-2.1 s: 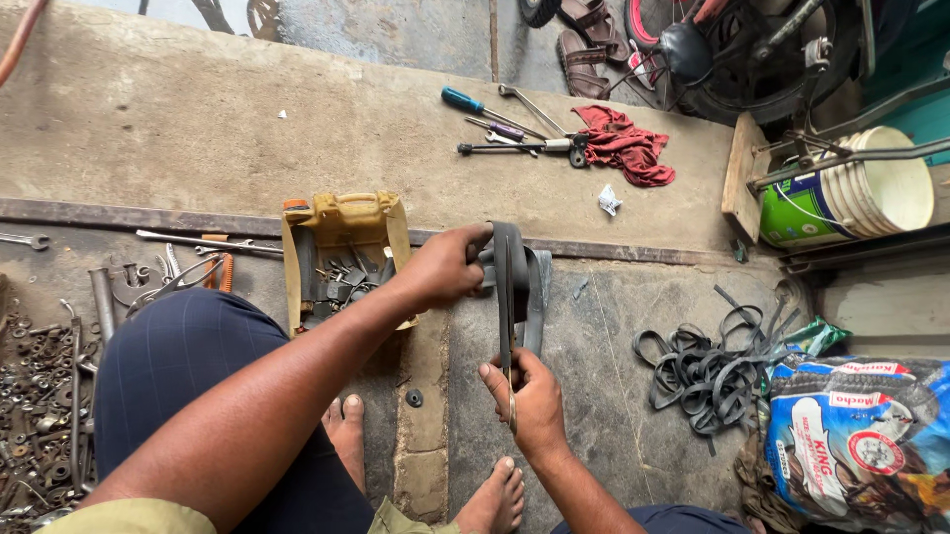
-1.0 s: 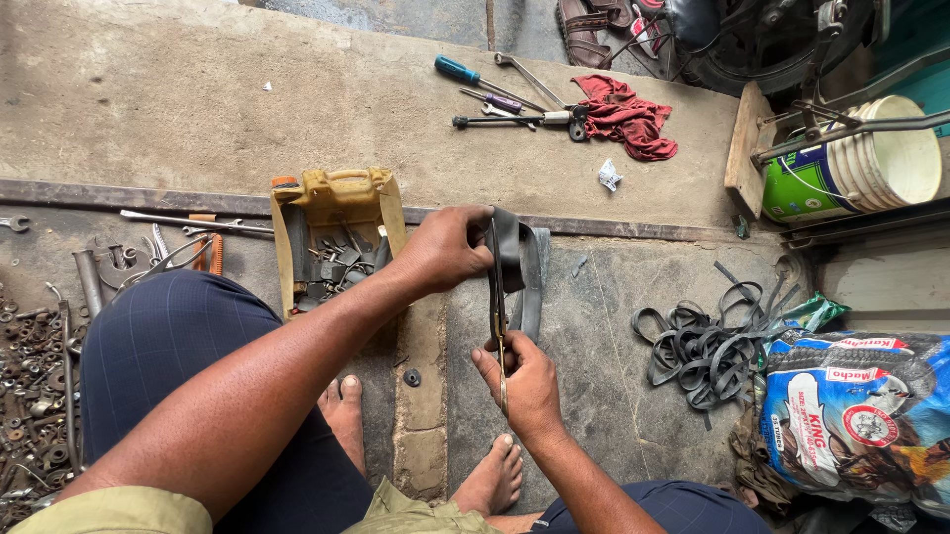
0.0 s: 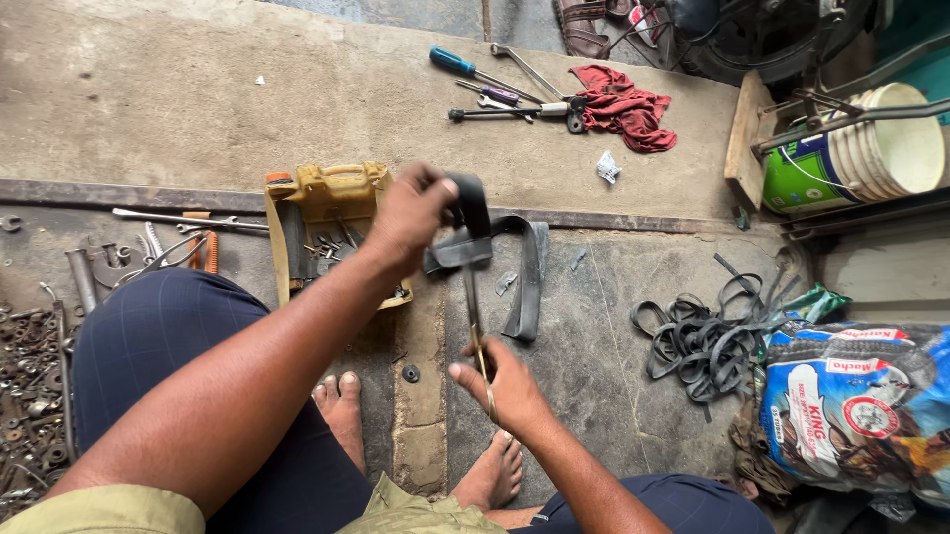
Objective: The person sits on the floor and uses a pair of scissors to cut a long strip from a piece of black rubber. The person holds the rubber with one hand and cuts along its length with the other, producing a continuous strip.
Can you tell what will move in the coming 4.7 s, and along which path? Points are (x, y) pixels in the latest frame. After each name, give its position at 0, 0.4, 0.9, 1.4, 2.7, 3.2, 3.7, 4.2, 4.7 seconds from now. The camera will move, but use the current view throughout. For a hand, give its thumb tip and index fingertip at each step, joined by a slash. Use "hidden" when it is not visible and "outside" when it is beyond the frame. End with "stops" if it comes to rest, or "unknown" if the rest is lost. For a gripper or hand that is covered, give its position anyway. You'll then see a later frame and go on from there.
metal scissors with brass handles: (475, 329) (569, 287) (545, 289) (534, 290) (524, 304) (608, 274) (588, 275) (578, 275) (538, 309)
long black rubber strip: (473, 220) (470, 258) (499, 315) (504, 312) (504, 299) (515, 318) (516, 291) (532, 310) (490, 205)
left hand: (451, 193)/(446, 191) (477, 238)/(483, 241) (517, 309)/(505, 313) (518, 323)/(514, 323) (521, 327)/(514, 314) (529, 319)/(527, 322) (505, 280)/(506, 275) (527, 310)/(533, 303) (483, 217)/(475, 177)
right hand: (452, 368)/(471, 353) (529, 316)/(543, 300) (526, 315)/(542, 287) (527, 313)/(538, 292) (527, 320)/(532, 296) (573, 304)/(583, 281) (553, 298)/(552, 288) (539, 316)/(548, 291) (513, 356)/(520, 334)

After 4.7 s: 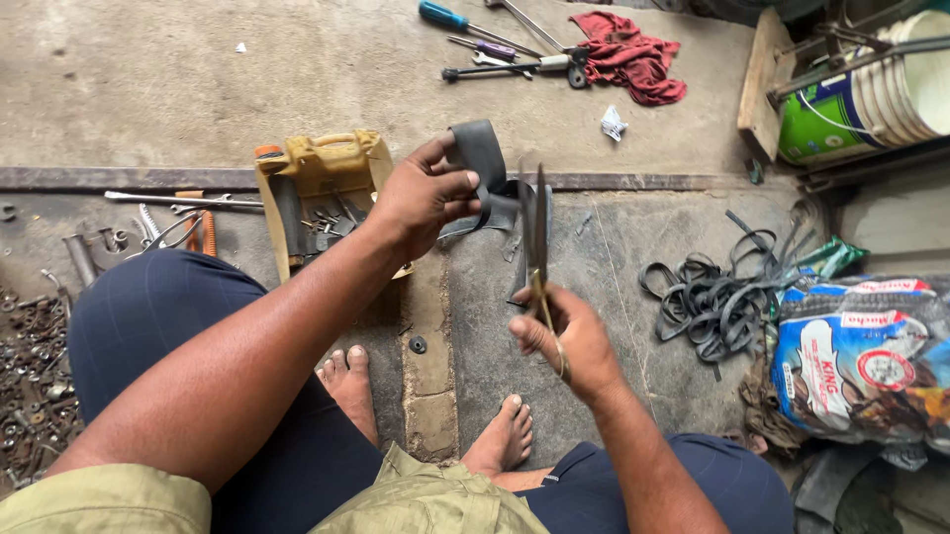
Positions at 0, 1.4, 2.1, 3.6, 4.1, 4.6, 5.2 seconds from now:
metal scissors with brass handles: (536, 273) (498, 285) (496, 285) (502, 283) (498, 287) (498, 285) (485, 289)
long black rubber strip: (482, 166) (496, 207) (495, 204) (506, 201) (501, 195) (497, 194) (476, 180)
left hand: (475, 179)/(465, 137) (483, 193)/(490, 182) (481, 197)/(491, 177) (491, 220)/(500, 177) (487, 213)/(501, 183) (485, 199)/(496, 177) (457, 169)/(461, 168)
right hand: (511, 322)/(519, 299) (464, 320)/(484, 319) (463, 322)/(486, 319) (469, 318)/(490, 314) (468, 322)/(491, 315) (471, 322)/(490, 320) (457, 333)/(479, 324)

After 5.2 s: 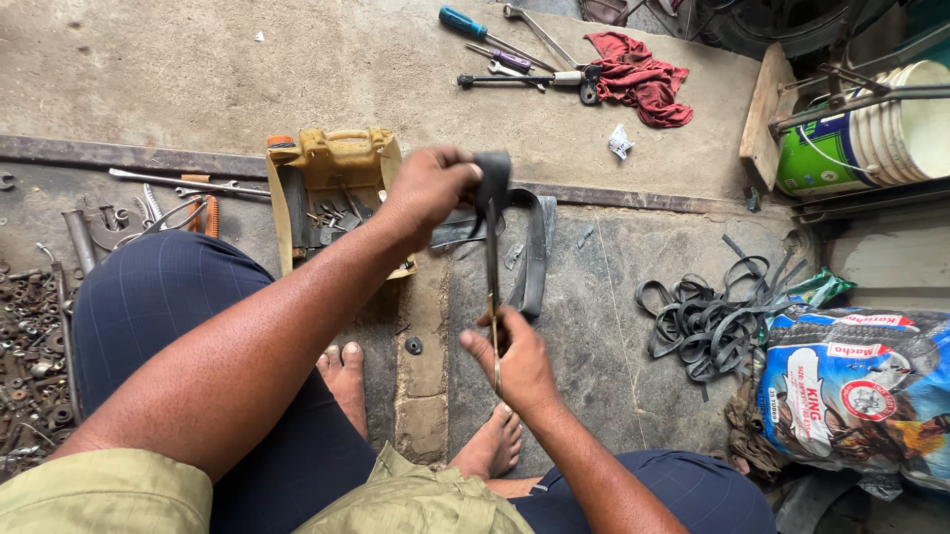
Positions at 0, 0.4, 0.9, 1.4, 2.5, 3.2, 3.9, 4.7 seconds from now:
metal scissors with brass handles: (493, 294) (555, 272) (542, 271) (540, 272) (534, 273) (620, 253) (592, 249) (525, 286)
long black rubber strip: (491, 185) (489, 227) (505, 300) (514, 295) (516, 292) (520, 280) (543, 275) (486, 153)
left hand: (474, 173)/(477, 172) (495, 214)/(491, 220) (525, 291)/(515, 293) (516, 307)/(520, 304) (526, 301)/(524, 299) (530, 265)/(535, 268) (536, 300)/(530, 294) (485, 176)/(486, 130)
right hand: (463, 335)/(484, 327) (522, 304)/(535, 281) (533, 293)/(549, 263) (531, 304)/(540, 275) (528, 293)/(542, 269) (582, 270)/(595, 259) (551, 290)/(563, 266) (499, 332)/(504, 309)

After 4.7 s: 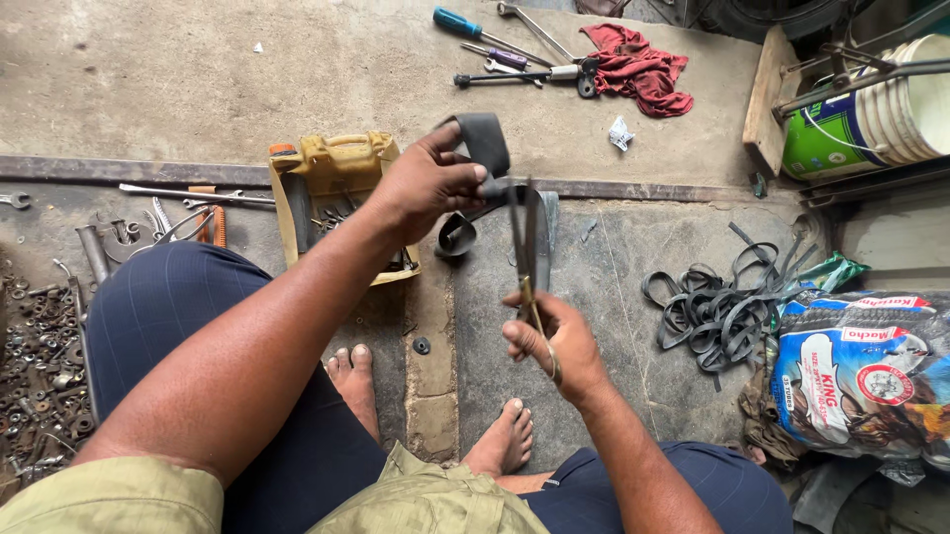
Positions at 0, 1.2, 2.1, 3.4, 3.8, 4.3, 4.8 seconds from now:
metal scissors with brass handles: (527, 282) (506, 287) stops
long black rubber strip: (482, 151) (507, 203) (506, 190) (513, 198) (508, 190) (506, 197) (512, 204)
left hand: (482, 175)/(481, 129) (494, 197)/(502, 175) (494, 206)/(492, 156) (494, 218)/(495, 164) (493, 212)/(500, 164) (494, 201)/(502, 165) (497, 222)/(495, 170)
right hand: (502, 329)/(507, 306) (471, 319)/(492, 317) (469, 319)/(491, 310) (479, 315)/(498, 313) stops

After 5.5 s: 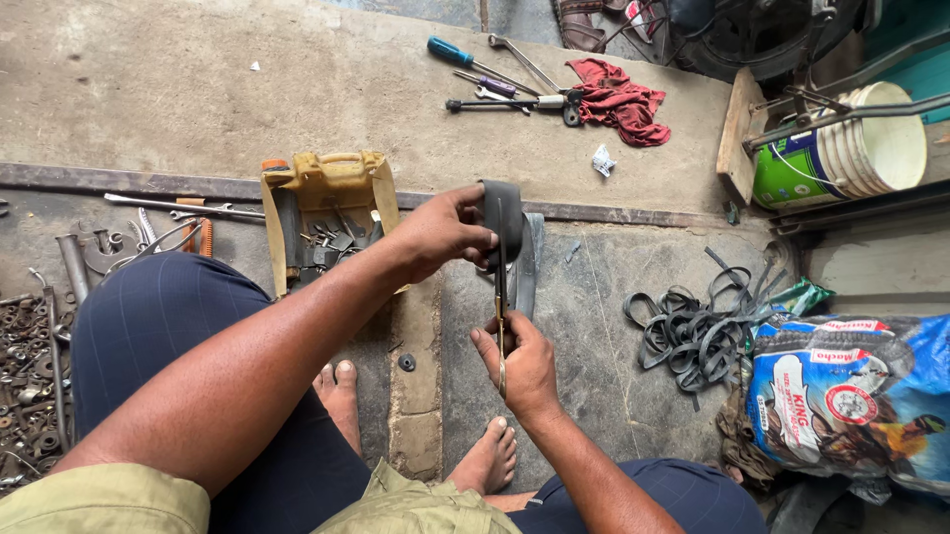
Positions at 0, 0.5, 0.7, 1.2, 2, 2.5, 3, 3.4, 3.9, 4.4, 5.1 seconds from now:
left hand: (491, 240)/(502, 205) (493, 238)/(508, 208) (491, 231)/(505, 195) (490, 229)/(502, 199) (492, 241)/(504, 203) (485, 220)/(500, 198) (486, 218)/(495, 190) (493, 236)/(507, 197) (486, 235)/(500, 198) (485, 217)/(495, 193) (485, 224)/(487, 179)

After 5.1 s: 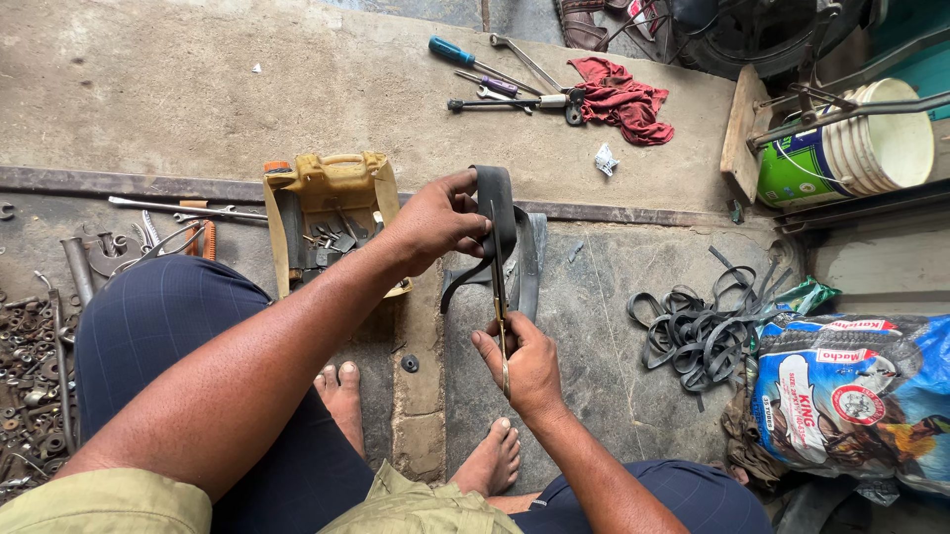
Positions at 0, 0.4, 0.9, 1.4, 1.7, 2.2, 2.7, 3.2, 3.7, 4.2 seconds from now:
left hand: (485, 226)/(488, 181) (484, 231)/(495, 192) (489, 238)/(487, 181) (487, 233)/(481, 182) (486, 219)/(495, 184) (488, 236)/(484, 186) (496, 238)/(504, 195) (495, 236)/(511, 203) (491, 223)/(497, 188) (493, 239)/(505, 193)

